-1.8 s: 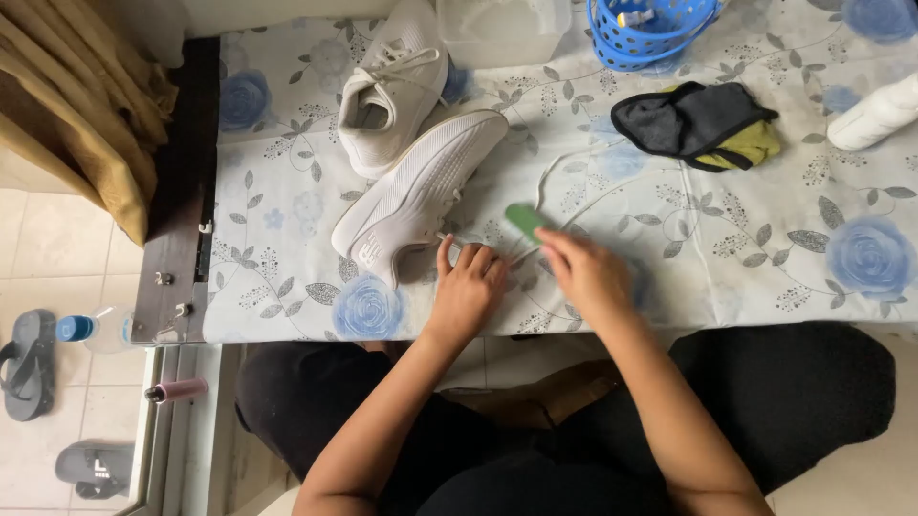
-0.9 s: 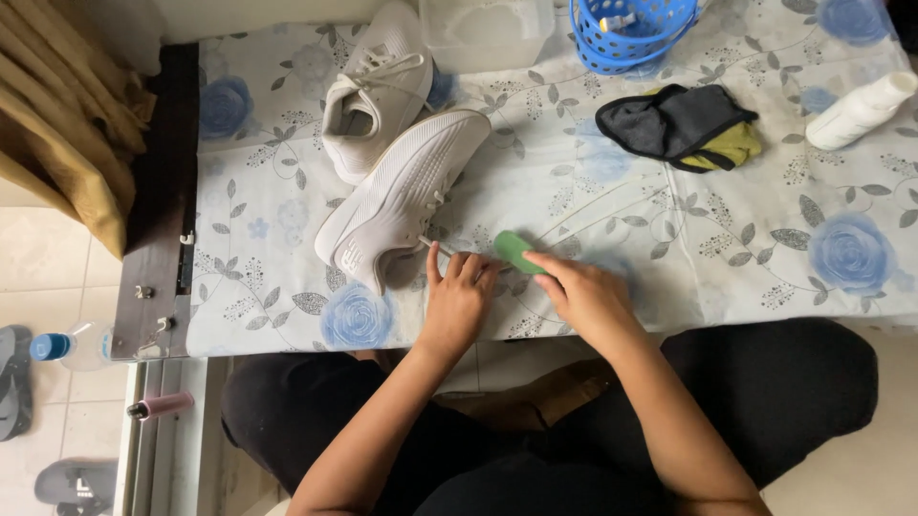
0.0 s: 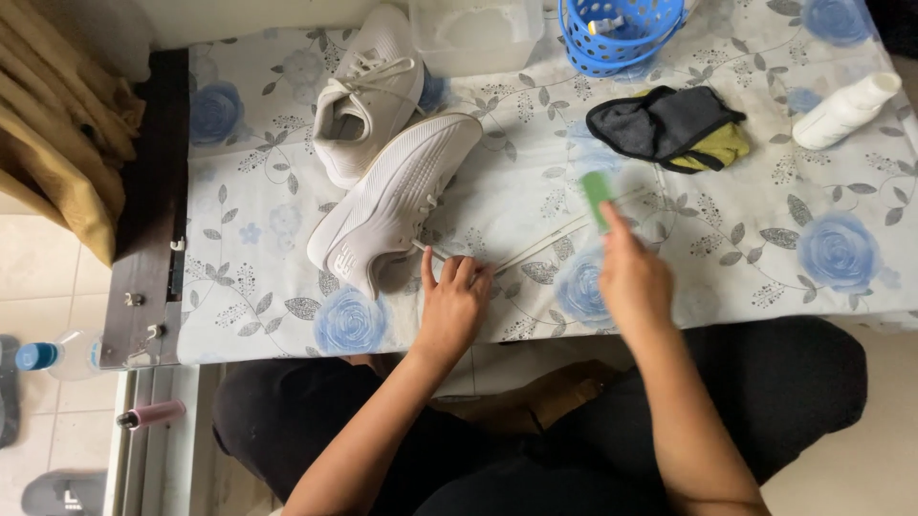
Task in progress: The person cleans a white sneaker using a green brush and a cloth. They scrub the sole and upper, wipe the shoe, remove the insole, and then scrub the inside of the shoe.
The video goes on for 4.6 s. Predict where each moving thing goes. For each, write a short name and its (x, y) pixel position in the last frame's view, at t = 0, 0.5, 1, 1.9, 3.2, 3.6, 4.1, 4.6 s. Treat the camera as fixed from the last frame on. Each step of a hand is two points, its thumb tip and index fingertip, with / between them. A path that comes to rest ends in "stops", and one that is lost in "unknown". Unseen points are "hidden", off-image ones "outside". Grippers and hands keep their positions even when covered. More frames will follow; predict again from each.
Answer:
green scrub brush: (598, 201) (578, 214) (597, 204) (656, 189) (634, 196) (566, 224) (553, 231) (576, 222)
left hand: (482, 281)/(486, 275) (483, 279)/(486, 277) (482, 282)/(485, 279) (483, 282)/(487, 276) (481, 281)/(485, 276) (487, 285)/(488, 273) (527, 329)/(484, 269) (530, 334)/(484, 271)
right hand: (606, 257)/(601, 197) (595, 265)/(599, 204) (610, 259)/(611, 198) (657, 247)/(668, 197) (648, 248)/(639, 207) (584, 277)/(565, 237) (571, 283)/(559, 243) (588, 271)/(573, 234)

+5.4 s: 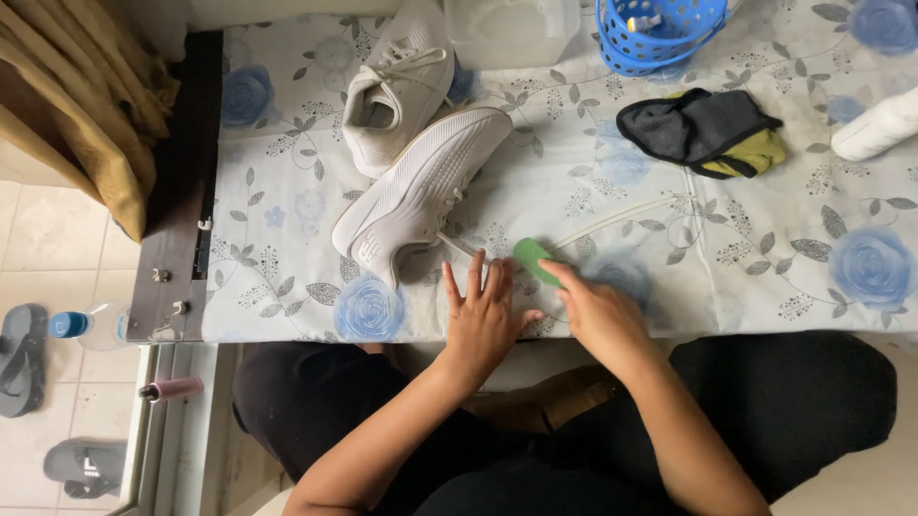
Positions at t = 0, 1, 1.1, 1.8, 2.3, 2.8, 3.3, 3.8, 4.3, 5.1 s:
green scrub brush: (538, 261) (574, 237) (632, 212) (532, 252) (527, 266) (524, 266) (527, 259) (550, 245) (569, 227) (568, 227)
left hand: (545, 319)/(507, 267) (481, 268)/(483, 268) stops
right hand: (565, 299)/(543, 268) (582, 264)/(582, 235) (637, 242)/(647, 212) (540, 281)/(538, 245) (538, 292)/(541, 258) (532, 291)/(538, 260) (538, 288)/(544, 257) (557, 272)/(562, 246) (575, 255)/(581, 231) (577, 256)/(587, 225)

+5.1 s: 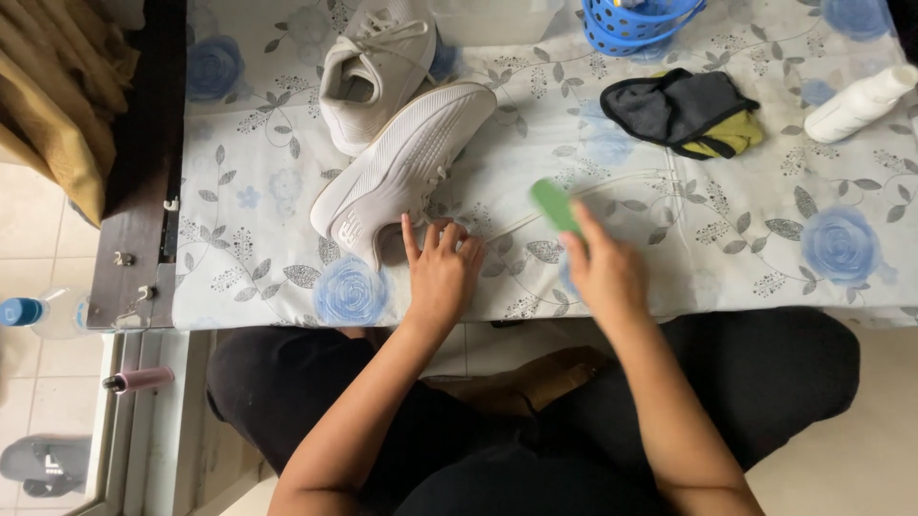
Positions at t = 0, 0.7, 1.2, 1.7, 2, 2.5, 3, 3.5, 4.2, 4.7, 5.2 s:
green scrub brush: (555, 206) (604, 191) (594, 196) (589, 195) (548, 211) (525, 230) (519, 227) (524, 233) (669, 174) (688, 170) (713, 179)
left hand: (474, 248)/(473, 248) (474, 247)/(472, 248) (475, 246)/(473, 248) (478, 249)/(480, 247) (481, 249)/(482, 248) (481, 250)/(482, 245) (478, 253)/(482, 246) (480, 252)/(480, 247) (479, 251)/(479, 245) (478, 247)/(479, 242) (457, 250)/(468, 225)
right hand: (565, 236)/(574, 204) (607, 218)/(618, 196) (597, 223)/(608, 203) (594, 224)/(602, 202) (554, 240)/(562, 206) (541, 258)/(539, 220) (534, 255)/(536, 221) (537, 261)/(539, 231) (666, 200)/(688, 182) (684, 199)/(706, 181) (695, 202)/(737, 179)

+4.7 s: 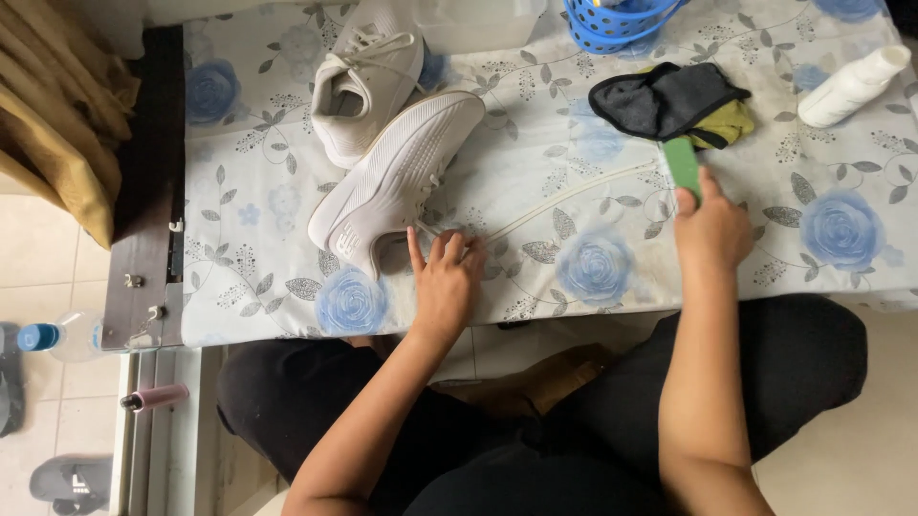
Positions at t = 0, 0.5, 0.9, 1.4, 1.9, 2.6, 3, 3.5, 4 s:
green scrub brush: (683, 166) (708, 174) (711, 165) (624, 175) (475, 234) (630, 198) (657, 152) (514, 257) (580, 200)
left hand: (475, 254)/(475, 249) (454, 258)/(463, 232) (444, 254)/(452, 247) (458, 248)/(455, 249) (462, 247)/(458, 245) (461, 244)/(451, 245) (460, 246)/(451, 247) (459, 248)/(452, 248) (463, 254)/(458, 251)
right hand: (680, 195)/(701, 176) (692, 198)/(733, 173) (712, 196)/(727, 164) (630, 206)/(628, 184) (488, 259)/(477, 227) (644, 222)/(648, 233) (657, 165)/(680, 150) (528, 283)/(529, 249) (588, 234)/(590, 209)

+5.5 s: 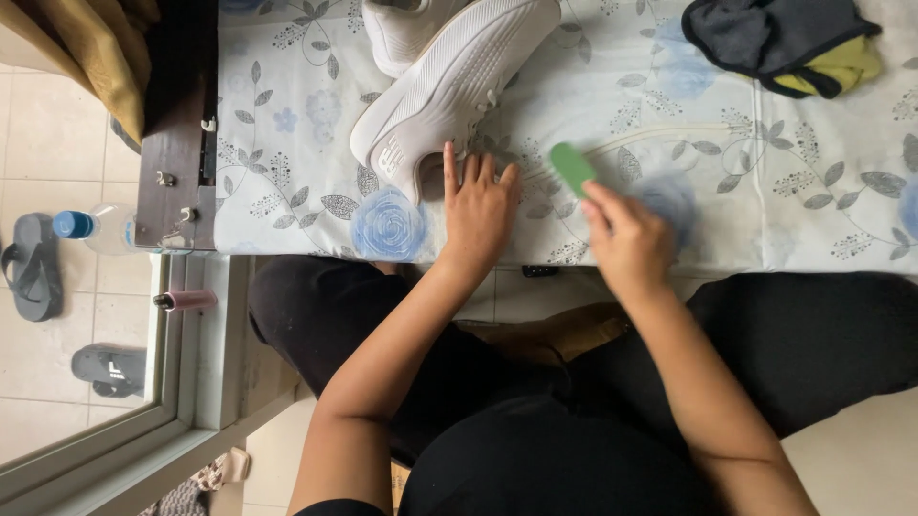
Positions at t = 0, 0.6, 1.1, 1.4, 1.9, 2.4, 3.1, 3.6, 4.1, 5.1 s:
green scrub brush: (575, 169) (560, 176) (547, 178) (669, 129) (622, 141) (663, 121) (617, 149) (627, 143) (673, 132) (832, 144)
dark grey and yellow cloth: (782, 44) (782, 44) (782, 44) (782, 44) (782, 44) (782, 44) (782, 44) (782, 44) (782, 44) (774, 26)
right hand: (587, 207)/(586, 187) (576, 204)/(575, 190) (558, 207)/(558, 189) (672, 157)/(676, 137) (626, 179)/(628, 156) (664, 162)/(668, 137) (622, 186)/(621, 162) (638, 181)/(638, 156) (677, 170)/(680, 146) (726, 58)/(808, 3)

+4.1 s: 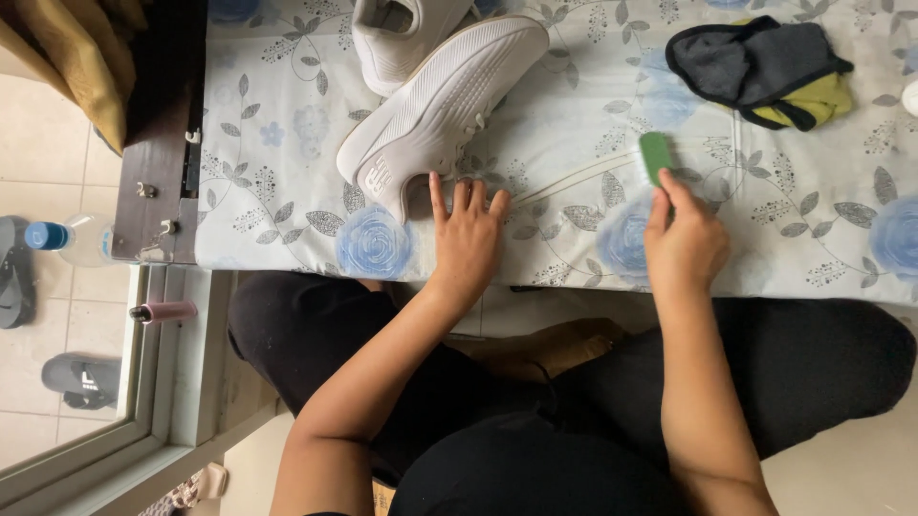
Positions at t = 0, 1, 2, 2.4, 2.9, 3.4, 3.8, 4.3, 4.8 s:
green scrub brush: (657, 159) (814, 207) stops
dark grey and yellow cloth: (760, 72) (753, 62) (554, 181) (561, 173) (559, 185) (550, 194) (554, 187) (597, 173) (625, 155)
white sneaker: (436, 109) (436, 109) (436, 109) (436, 109) (445, 116) (463, 103) (475, 103) (475, 107) (459, 106)
left hand: (489, 223)/(495, 211) (496, 219)/(500, 203) (521, 244)/(523, 247) (544, 255)/(517, 256) (438, 226)/(452, 211) (464, 198)/(465, 193) (481, 198)/(490, 181) (475, 195)/(493, 170) (461, 178)/(480, 164)
right hand: (660, 197)/(663, 174) (707, 90)/(785, 41) (456, 223)/(486, 188) (480, 192)/(487, 185) (497, 201)/(492, 180) (518, 217)/(509, 187) (545, 229)/(538, 198) (622, 215)/(614, 183) (669, 185)/(660, 148)

